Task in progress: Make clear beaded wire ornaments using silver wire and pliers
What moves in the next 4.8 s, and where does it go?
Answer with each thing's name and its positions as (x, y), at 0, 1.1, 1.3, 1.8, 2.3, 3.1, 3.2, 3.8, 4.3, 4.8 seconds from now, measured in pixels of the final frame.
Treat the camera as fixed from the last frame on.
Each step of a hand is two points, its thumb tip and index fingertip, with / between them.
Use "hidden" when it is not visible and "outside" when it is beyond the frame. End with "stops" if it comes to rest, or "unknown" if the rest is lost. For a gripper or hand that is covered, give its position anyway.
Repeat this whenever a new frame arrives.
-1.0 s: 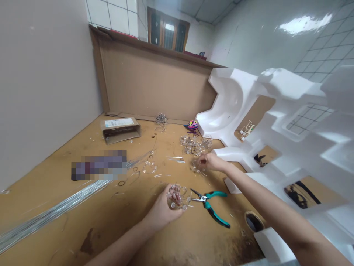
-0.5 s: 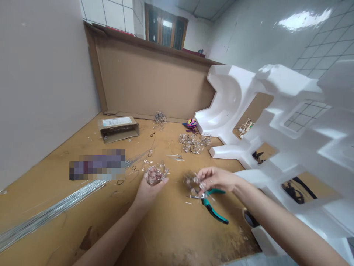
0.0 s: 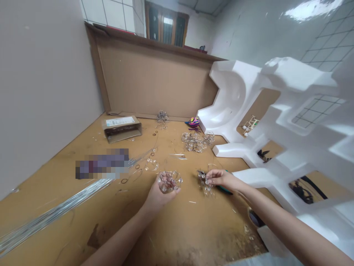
clear beaded wire ornament: (169, 182) (176, 205) (175, 205) (177, 203) (180, 201) (176, 199) (175, 199) (182, 207) (184, 211) (190, 215)
clear beaded wire ornament: (207, 183) (201, 195) (199, 196) (202, 197) (202, 197) (201, 199) (200, 198) (205, 199) stops
left hand: (180, 188)/(173, 181) (176, 214)/(177, 199) (176, 214)/(177, 199) unknown
right hand: (208, 184)/(207, 181) (203, 208)/(208, 182) (198, 212)/(207, 182) (205, 213)/(216, 185) (211, 204)/(209, 199) (210, 206)/(206, 203) (210, 206)/(206, 203) (194, 227)/(198, 195) (186, 230)/(186, 201) (188, 230)/(188, 201)

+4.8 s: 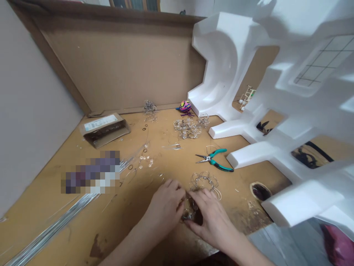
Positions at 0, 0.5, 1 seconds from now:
left hand: (181, 200)/(185, 204) (184, 198)/(186, 202) (171, 180)/(170, 184)
right hand: (191, 221)/(186, 192) (190, 226)/(184, 196) (209, 161)/(204, 160)

